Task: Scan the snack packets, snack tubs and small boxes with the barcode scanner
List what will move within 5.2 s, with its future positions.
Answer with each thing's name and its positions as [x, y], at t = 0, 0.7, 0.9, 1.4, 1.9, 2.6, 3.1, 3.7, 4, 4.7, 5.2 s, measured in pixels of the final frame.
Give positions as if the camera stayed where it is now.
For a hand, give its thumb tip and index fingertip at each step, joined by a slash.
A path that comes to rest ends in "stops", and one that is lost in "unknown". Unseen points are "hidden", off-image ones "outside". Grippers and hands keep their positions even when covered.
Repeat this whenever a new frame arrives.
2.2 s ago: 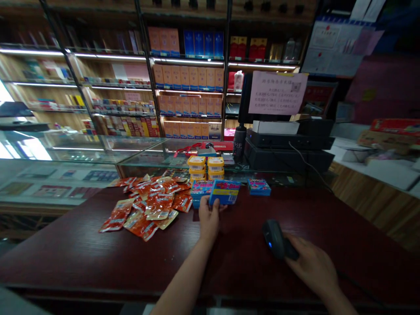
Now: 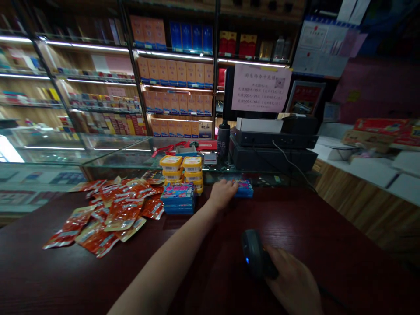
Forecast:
small blue and pink box: [178, 190] [178, 190] [178, 190] [178, 190] [179, 193] [207, 207] [210, 206] [209, 207] [209, 208] [235, 181] [240, 183]
left hand: [233, 190]/[236, 190] [237, 190]/[236, 190] [235, 189]/[236, 189] [227, 205]/[231, 201] [190, 208]/[186, 195] [196, 215]/[197, 212] [209, 218]/[203, 212] [209, 217]/[202, 212] [209, 218]/[202, 212] [225, 187]/[227, 186] [238, 192]/[234, 183]
right hand: [270, 266]/[262, 249] [271, 268]/[261, 248] [270, 268]/[261, 247] [271, 270]/[263, 252] [271, 269]/[264, 252] [272, 268]/[264, 251] [259, 265]/[258, 246] [254, 276]/[253, 259] [266, 271]/[259, 250] [264, 265]/[259, 246] [267, 268]/[260, 246]

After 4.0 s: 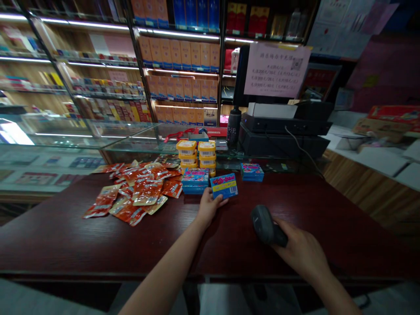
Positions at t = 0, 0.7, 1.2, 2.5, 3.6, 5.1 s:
small blue and pink box: [224, 186] [248, 164] [251, 167] stops
small blue and pink box: [195, 175] [195, 175] [195, 175] [195, 176] [227, 184] [230, 183]
left hand: [225, 195]/[217, 191] [238, 169]/[239, 168] [248, 175]/[245, 167] [210, 186]/[207, 176] [223, 188]/[216, 187] [228, 186]/[221, 180]

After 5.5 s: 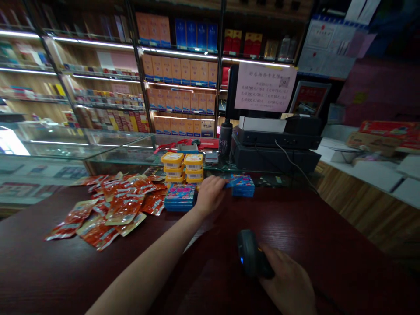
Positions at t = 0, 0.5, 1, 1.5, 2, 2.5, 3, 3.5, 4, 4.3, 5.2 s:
small blue and pink box: [228, 183] [243, 180] [243, 178] [242, 180] [242, 180] [242, 180] [242, 180] [242, 180] [242, 180] [242, 180] hidden
small blue and pink box: [180, 192] [180, 192] [180, 192] [180, 192] [183, 195] [207, 200] [209, 200] [207, 201] [207, 201] [207, 189] [242, 177]
left hand: [226, 190]/[228, 185] [243, 189]/[244, 183] [238, 183]/[237, 183] [220, 202]/[223, 196] [192, 207]/[192, 200] [200, 208]/[202, 206] [207, 207]/[204, 202] [205, 207]/[202, 202] [210, 211]/[203, 203] [207, 199]/[204, 196] [239, 184]/[236, 179]
right hand: [264, 265]/[258, 247] [265, 266]/[258, 247] [264, 267]/[258, 247] [264, 267]/[259, 250] [266, 268]/[259, 251] [267, 268]/[261, 250] [253, 267]/[252, 247] [247, 275]/[246, 252] [268, 262]/[260, 245] [266, 261]/[261, 244] [267, 266]/[259, 243]

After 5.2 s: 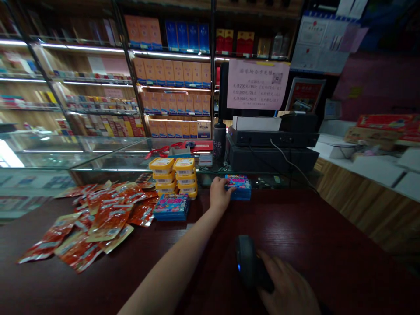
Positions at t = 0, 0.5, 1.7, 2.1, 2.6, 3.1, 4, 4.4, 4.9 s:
small blue and pink box: [171, 203] [171, 203] [174, 210] [200, 209] [203, 206] [203, 207] [212, 179] [239, 179] [238, 178]
left hand: [234, 188]/[230, 183] [233, 189]/[233, 184] [170, 224]/[178, 221] [190, 214]/[186, 214] [199, 215]/[195, 213] [200, 215]/[196, 213] [212, 189]/[209, 187] [240, 187]/[243, 187] [232, 185]/[232, 185]
right hand: [266, 280]/[257, 254] [266, 280]/[257, 253] [266, 278]/[261, 256] [263, 273]/[257, 256] [240, 278]/[242, 260] [238, 281]/[240, 263] [266, 273]/[260, 255] stops

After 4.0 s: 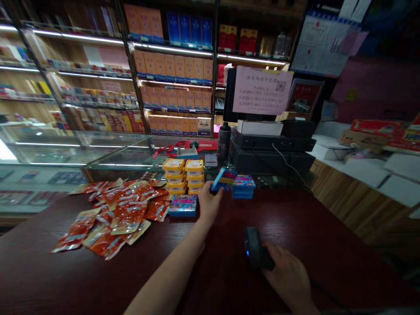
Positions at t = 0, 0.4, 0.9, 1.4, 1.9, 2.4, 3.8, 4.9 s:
small blue and pink box: [221, 179] [244, 180] stops
small blue and pink box: [183, 203] [183, 203] [183, 203] [183, 203] [184, 204] [198, 208] [207, 205] [237, 174]
left hand: [222, 188]/[219, 187] [245, 187]/[247, 187] [237, 185]/[237, 184] [233, 191]/[236, 189] [197, 214]/[195, 202] [198, 216]/[204, 208] [205, 213]/[201, 208] [229, 182]/[232, 180]
right hand: [267, 259]/[262, 245] [268, 259]/[262, 244] [268, 259]/[262, 244] [269, 260]/[262, 245] [269, 260]/[264, 247] [269, 260]/[265, 247] [252, 264]/[250, 249] [268, 261]/[259, 245]

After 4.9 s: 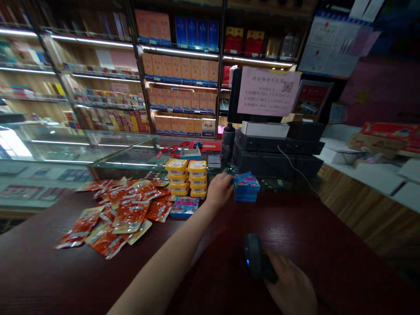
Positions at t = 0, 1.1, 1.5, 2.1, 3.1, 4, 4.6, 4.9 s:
small blue and pink box: [185, 205] [185, 205] [185, 205] [202, 205] [208, 202] [207, 201] [225, 180] [249, 179]
left hand: [233, 185]/[235, 182] [238, 187]/[241, 182] [214, 210]/[213, 201] [205, 213]/[204, 211] [204, 212]/[200, 205] [206, 212]/[200, 204] [220, 190]/[222, 185] [248, 180]/[249, 180]
right hand: [272, 270]/[263, 252] [272, 271]/[264, 253] [272, 272]/[265, 255] [273, 272]/[266, 255] [247, 270]/[248, 257] [265, 270]/[258, 252] [264, 267]/[258, 250] [264, 267]/[258, 249]

